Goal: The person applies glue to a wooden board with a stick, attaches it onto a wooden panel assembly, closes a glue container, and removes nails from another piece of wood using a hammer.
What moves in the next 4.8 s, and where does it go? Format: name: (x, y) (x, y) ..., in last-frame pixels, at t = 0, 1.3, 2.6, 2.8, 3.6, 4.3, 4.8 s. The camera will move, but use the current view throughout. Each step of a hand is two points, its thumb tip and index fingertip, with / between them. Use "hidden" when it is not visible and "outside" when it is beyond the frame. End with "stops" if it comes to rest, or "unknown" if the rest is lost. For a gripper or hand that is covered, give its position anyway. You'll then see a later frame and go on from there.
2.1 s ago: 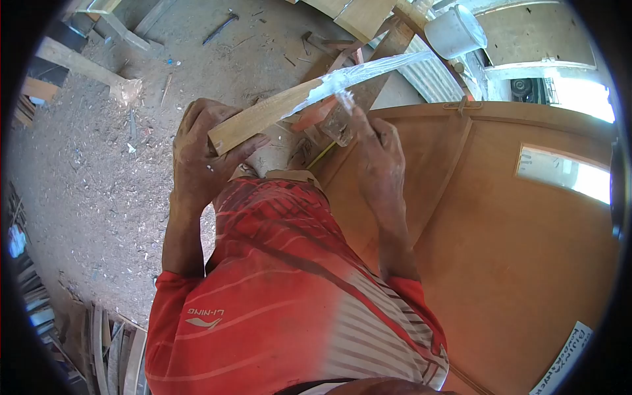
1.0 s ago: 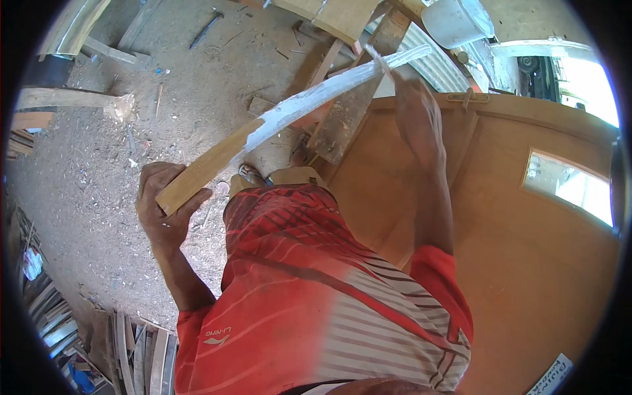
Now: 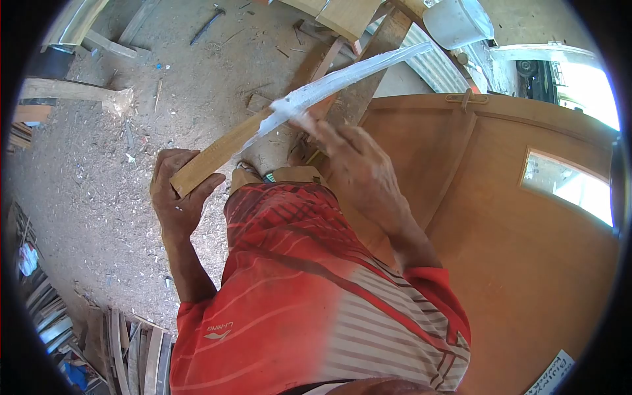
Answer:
long wooden board with glued edge: (296, 102) (284, 106) (282, 102) (298, 93) (313, 86) stops
small wooden glue stick: (308, 123) (389, 91) (261, 151) (413, 72) (408, 65) (442, 63) (458, 57)
left hand: (223, 177)/(195, 154) (212, 171)/(193, 146) (206, 168)/(190, 147) (204, 164)/(189, 144) (204, 157)/(183, 138) (202, 158)/(184, 145) (205, 160)/(188, 146)
right hand: (345, 149)/(322, 126) (372, 113)/(382, 96) (298, 186)/(273, 163) (420, 103)/(422, 85) (418, 89)/(416, 66) (448, 77)/(446, 66) (461, 65)/(461, 55)

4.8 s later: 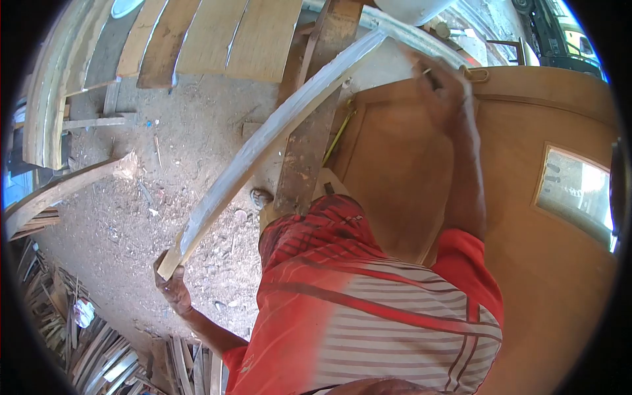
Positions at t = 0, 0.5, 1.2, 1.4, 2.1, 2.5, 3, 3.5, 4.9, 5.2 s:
long wooden board with glued edge: (259, 144) (277, 145) (261, 169) (280, 147) (233, 192) (196, 273) (190, 304) (190, 303) (192, 291) (190, 287)
small wooden glue stick: (413, 57) outside outside outside (488, 30) (274, 299) (221, 307) (204, 335) (201, 331) (185, 331)
left hand: (181, 267)/(168, 254) (193, 276)/(176, 262) (185, 287)/(178, 270) (193, 284)/(181, 270) (184, 295)/(168, 281) (185, 300)/(168, 288) (183, 312)/(167, 300) (186, 310)/(170, 298) (186, 303)/(173, 291) (183, 298)/(171, 287)
right hand: (419, 71)/(417, 52) outside outside outside (485, 10)/(473, 3) (286, 321)/(275, 285) (251, 320)/(225, 315) (229, 342)/(205, 341) (231, 342)/(206, 338) (221, 343)/(193, 340)

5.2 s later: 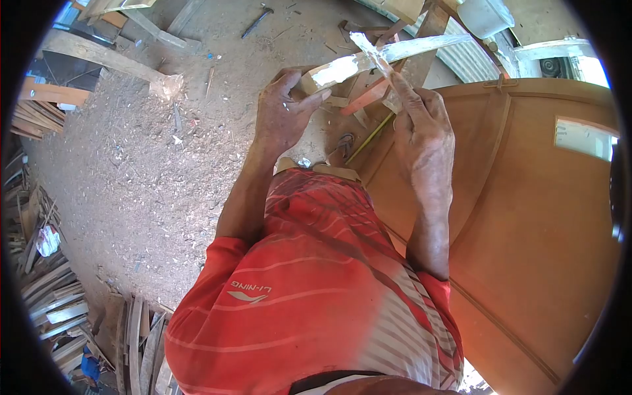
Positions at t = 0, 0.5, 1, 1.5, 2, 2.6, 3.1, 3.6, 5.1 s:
long wooden board with glued edge: (380, 56) (377, 48) (378, 41) (375, 40) (367, 46) (371, 49) (381, 49) (379, 49) (382, 58)
small wooden glue stick: (383, 67) (447, 87) (481, 121) (441, 132) (421, 141) (422, 134) (435, 136) (422, 126) (425, 116)
left hand: (323, 92)/(316, 75) (313, 86)/(305, 70) (313, 68)/(300, 54) (306, 66)/(289, 54) (305, 71)/(288, 57) (309, 76)/(291, 60) (318, 82)/(304, 63) (318, 84)/(304, 66) (323, 94)/(311, 72)
right hand: (405, 112)/(395, 75) (453, 114)/(453, 97) (480, 127)/(473, 125) (442, 136)/(442, 131) (427, 153)/(427, 149) (427, 143)/(427, 139) (437, 142)/(432, 139) (426, 136)/(423, 135) (430, 128)/(423, 122)

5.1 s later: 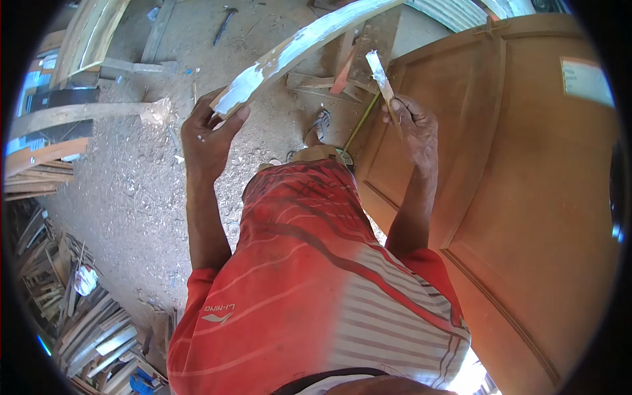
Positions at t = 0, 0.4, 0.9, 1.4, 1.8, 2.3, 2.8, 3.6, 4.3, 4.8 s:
long wooden board with glued edge: (304, 42) (299, 40) (290, 43) stops
small wooden glue stick: (385, 91) (324, 70) (283, 90) (252, 119) (265, 88) (262, 123) (284, 85) (307, 91) (282, 95) (256, 111)
right hand: (394, 104)/(386, 98) (344, 90)/(337, 67) (311, 115)/(290, 90) (284, 142)/(259, 115) (298, 116)/(269, 85) (292, 152)/(249, 120) (320, 126)/(287, 86) (320, 113)/(311, 86) (299, 113)/(284, 83) (276, 137)/(253, 99)

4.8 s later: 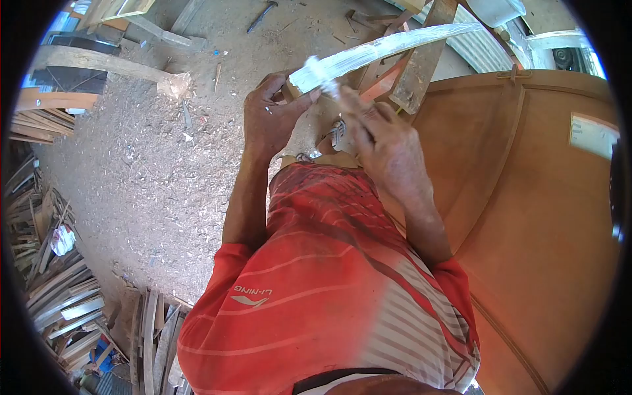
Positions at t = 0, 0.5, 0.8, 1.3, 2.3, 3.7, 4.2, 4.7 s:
small wooden glue stick: (344, 99) (377, 76) (404, 53) (382, 76) (365, 84) (436, 63) (380, 39) (371, 35)
right hand: (354, 127)/(348, 87) (386, 91)/(379, 65) (414, 74)/(410, 54) (400, 101)/(390, 79) (375, 112)/(367, 83) (424, 78)/(426, 64) (383, 51)/(386, 43) (375, 46)/(383, 44)

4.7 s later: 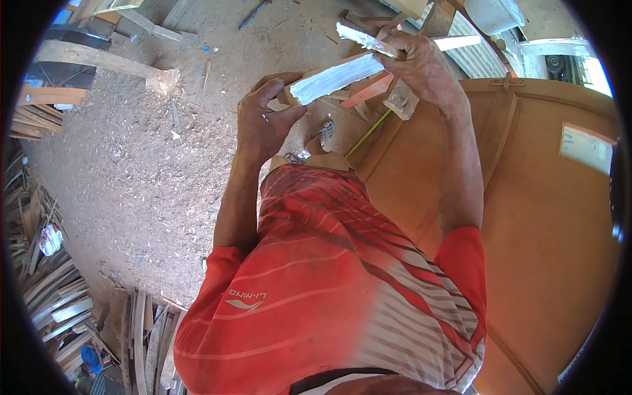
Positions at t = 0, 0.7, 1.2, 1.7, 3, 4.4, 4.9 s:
long wooden board with glued edge: (369, 64) (375, 56) (378, 59) (374, 58) (390, 66) (376, 61) (381, 62)
small wooden glue stick: (375, 44) (490, 109) (449, 153) (438, 136) (460, 145) (395, 76) (332, 118)
left hand: (306, 103)/(299, 78) (303, 97)/(295, 73) (304, 96)/(295, 76) (305, 101)/(292, 82) (319, 110)/(309, 83) (310, 105)/(300, 82) (312, 107)/(301, 83)
right hand: (379, 56)/(386, 54) (470, 106)/(471, 111) (449, 144)/(442, 128) (441, 122)/(431, 112) (465, 151)/(457, 122) (403, 105)/(405, 77) (352, 148)/(343, 114)

